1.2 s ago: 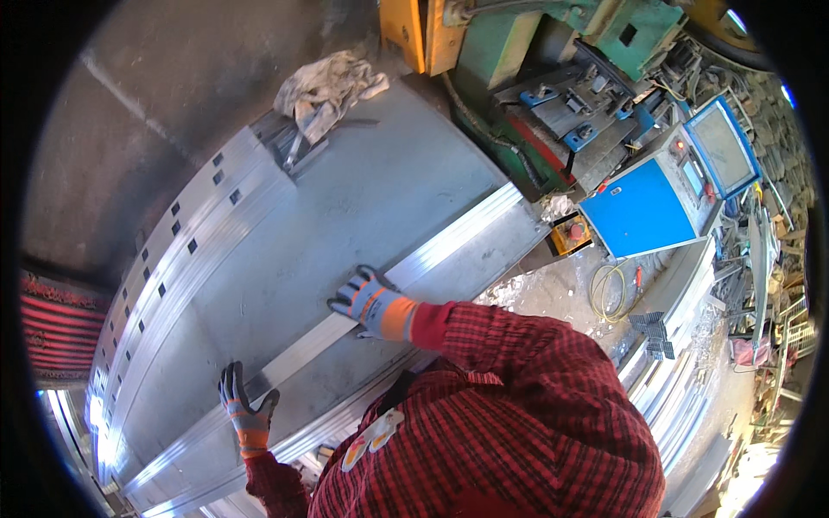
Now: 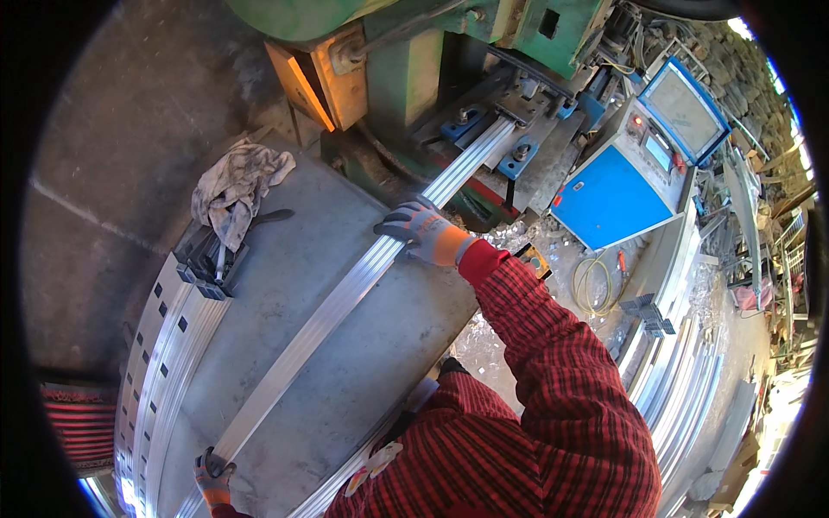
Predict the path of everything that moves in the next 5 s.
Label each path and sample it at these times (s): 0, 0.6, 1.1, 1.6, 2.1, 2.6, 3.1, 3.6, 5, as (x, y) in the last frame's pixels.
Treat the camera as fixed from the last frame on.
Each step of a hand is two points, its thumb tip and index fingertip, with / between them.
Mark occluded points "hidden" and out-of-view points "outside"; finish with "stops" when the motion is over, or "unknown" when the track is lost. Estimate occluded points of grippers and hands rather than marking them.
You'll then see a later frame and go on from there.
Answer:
long ribbed aluminum profile: (334, 308) (332, 317) (321, 346) (351, 350) (349, 352) (348, 354) (361, 330) (388, 279) (318, 322)
left hand: (231, 470)/(209, 449) (238, 469)/(220, 448) (233, 463)/(219, 446) (233, 480)/(213, 462) (237, 481)/(219, 464) (258, 464)/(231, 445) (269, 430)/(238, 410) (323, 389)/(292, 359) (313, 358)/(278, 325)
right hand: (405, 250)/(378, 233) (408, 246)/(379, 228) (336, 341)/(317, 315) (334, 352)/(320, 323) (341, 348)/(321, 317) (346, 343)/(324, 319) (368, 306)/(343, 286) (443, 224)/(414, 200) (396, 239)/(391, 207)

